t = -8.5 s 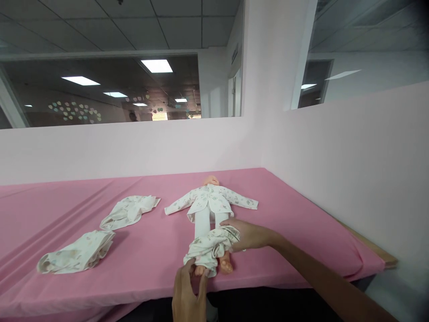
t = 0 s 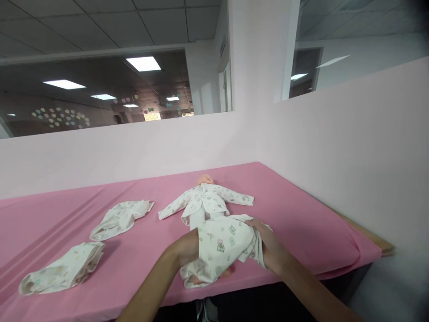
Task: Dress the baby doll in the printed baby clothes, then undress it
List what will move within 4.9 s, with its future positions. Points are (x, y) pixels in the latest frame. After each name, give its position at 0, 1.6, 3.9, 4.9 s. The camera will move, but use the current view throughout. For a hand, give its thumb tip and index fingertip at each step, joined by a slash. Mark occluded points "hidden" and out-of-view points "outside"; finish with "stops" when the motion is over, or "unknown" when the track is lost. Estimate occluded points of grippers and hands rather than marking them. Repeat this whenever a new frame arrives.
white printed baby pants: (223, 248) (224, 271) (224, 296) (229, 274)
right hand: (242, 222)/(240, 224) (222, 255)/(223, 260) (225, 291)/(217, 302) (236, 245)/(231, 239)

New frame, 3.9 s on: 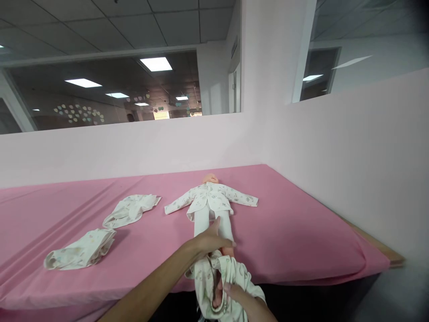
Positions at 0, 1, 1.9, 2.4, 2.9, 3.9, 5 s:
white printed baby pants: (225, 284) (230, 267) (223, 255) (223, 256) (223, 250) (217, 253) (212, 239)
left hand: (234, 246)/(222, 222) (238, 235)/(226, 217) (232, 249)/(238, 254) (235, 239)/(234, 248) unknown
right hand: (226, 279)/(218, 290) (239, 240)/(233, 235) (238, 235)/(234, 237) (235, 234)/(231, 236) (240, 254)/(233, 245) (223, 217)/(221, 217) (220, 209)/(227, 213)

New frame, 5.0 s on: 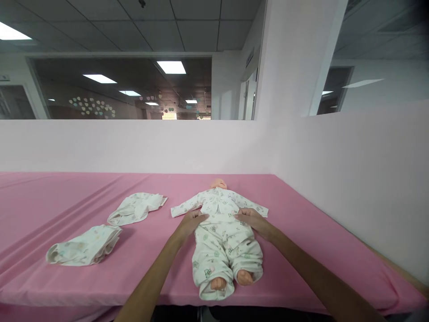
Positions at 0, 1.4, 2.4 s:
left hand: (209, 216)/(200, 223) (200, 211)/(203, 212) (206, 198)/(204, 203)
right hand: (235, 216)/(242, 222) (241, 211)/(237, 212) (228, 191)/(231, 195)

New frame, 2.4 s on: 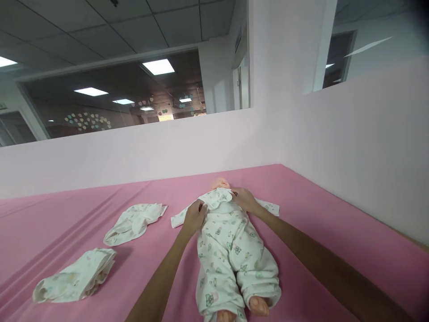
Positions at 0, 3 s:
white printed baby pants: (235, 259) (231, 248)
left hand: (205, 205)/(204, 211) (205, 196)/(211, 197)
right hand: (230, 192)/(234, 197) (209, 209)/(209, 213)

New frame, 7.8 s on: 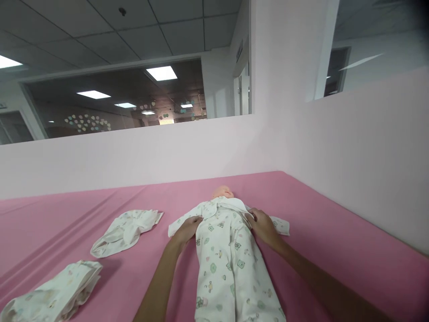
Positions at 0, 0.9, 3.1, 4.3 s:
white printed long-sleeved baby shirt: (225, 206) (226, 208) (222, 222) (227, 220)
left hand: (205, 217)/(206, 219) (196, 214)/(199, 215) (219, 247)/(219, 255) (217, 235)/(217, 246)
right hand: (248, 215)/(247, 217) (252, 219)/(253, 225) (221, 201)/(220, 202) (228, 198)/(224, 196)

